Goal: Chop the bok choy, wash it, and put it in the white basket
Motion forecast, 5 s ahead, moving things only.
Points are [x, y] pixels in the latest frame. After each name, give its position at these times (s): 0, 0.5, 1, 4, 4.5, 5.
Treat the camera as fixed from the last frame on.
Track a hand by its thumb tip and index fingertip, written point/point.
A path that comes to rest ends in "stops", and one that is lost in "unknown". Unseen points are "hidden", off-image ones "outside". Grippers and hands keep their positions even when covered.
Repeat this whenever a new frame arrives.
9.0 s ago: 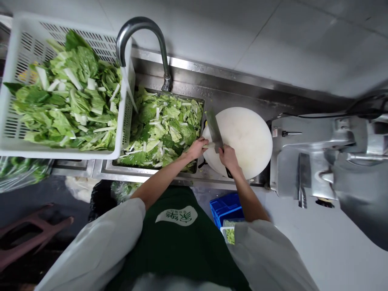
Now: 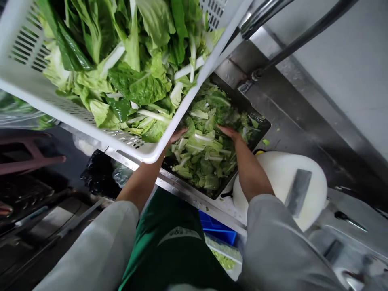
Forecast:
bunch of chopped bok choy: hidden [210, 141] [274, 30] hidden hidden hidden
bunch of chopped bok choy: hidden hidden hidden [221, 130] outside outside

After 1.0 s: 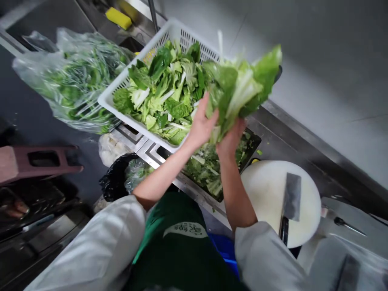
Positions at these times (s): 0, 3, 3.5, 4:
bunch of chopped bok choy: hidden [224, 133] [186, 53] [195, 64]
left hand: [217, 106]/[211, 89] [228, 132]/[226, 130] [186, 35]/[181, 43] unknown
right hand: [229, 115]/[223, 100] [227, 138]/[227, 128] [192, 44]/[191, 44] [207, 59]/[208, 56]

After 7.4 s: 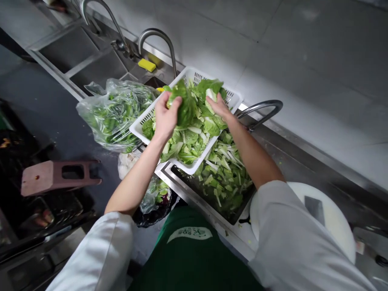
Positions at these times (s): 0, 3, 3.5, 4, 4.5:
left hand: [180, 94]/[177, 100] [190, 105]/[179, 99] unknown
right hand: [207, 94]/[212, 91] [196, 98]/[195, 101] [232, 127]/[230, 130] [216, 148]/[217, 146] [237, 169]/[236, 164]

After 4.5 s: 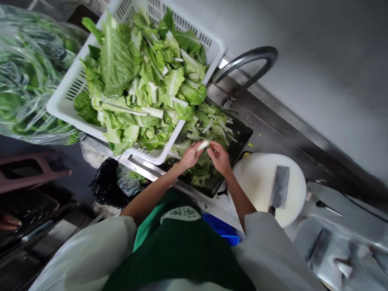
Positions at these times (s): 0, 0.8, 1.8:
steel cleaver with black handle: [279, 192] [295, 197] [289, 197]
small bok choy stem piece: [203, 145] [247, 177] [218, 164]
left hand: [204, 150]/[206, 143] [242, 180]/[248, 179] [216, 165]/[214, 160]
right hand: [212, 150]/[213, 143] [276, 205]/[272, 203] [272, 202]/[277, 202]

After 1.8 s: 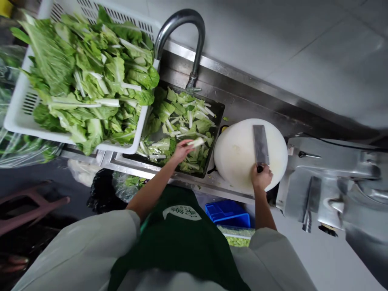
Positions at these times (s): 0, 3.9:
steel cleaver with black handle: [261, 150] [222, 152]
left hand: [194, 144]/[192, 141] [29, 50]/[12, 32]
right hand: [255, 164]/[261, 163] [134, 90]/[138, 81]

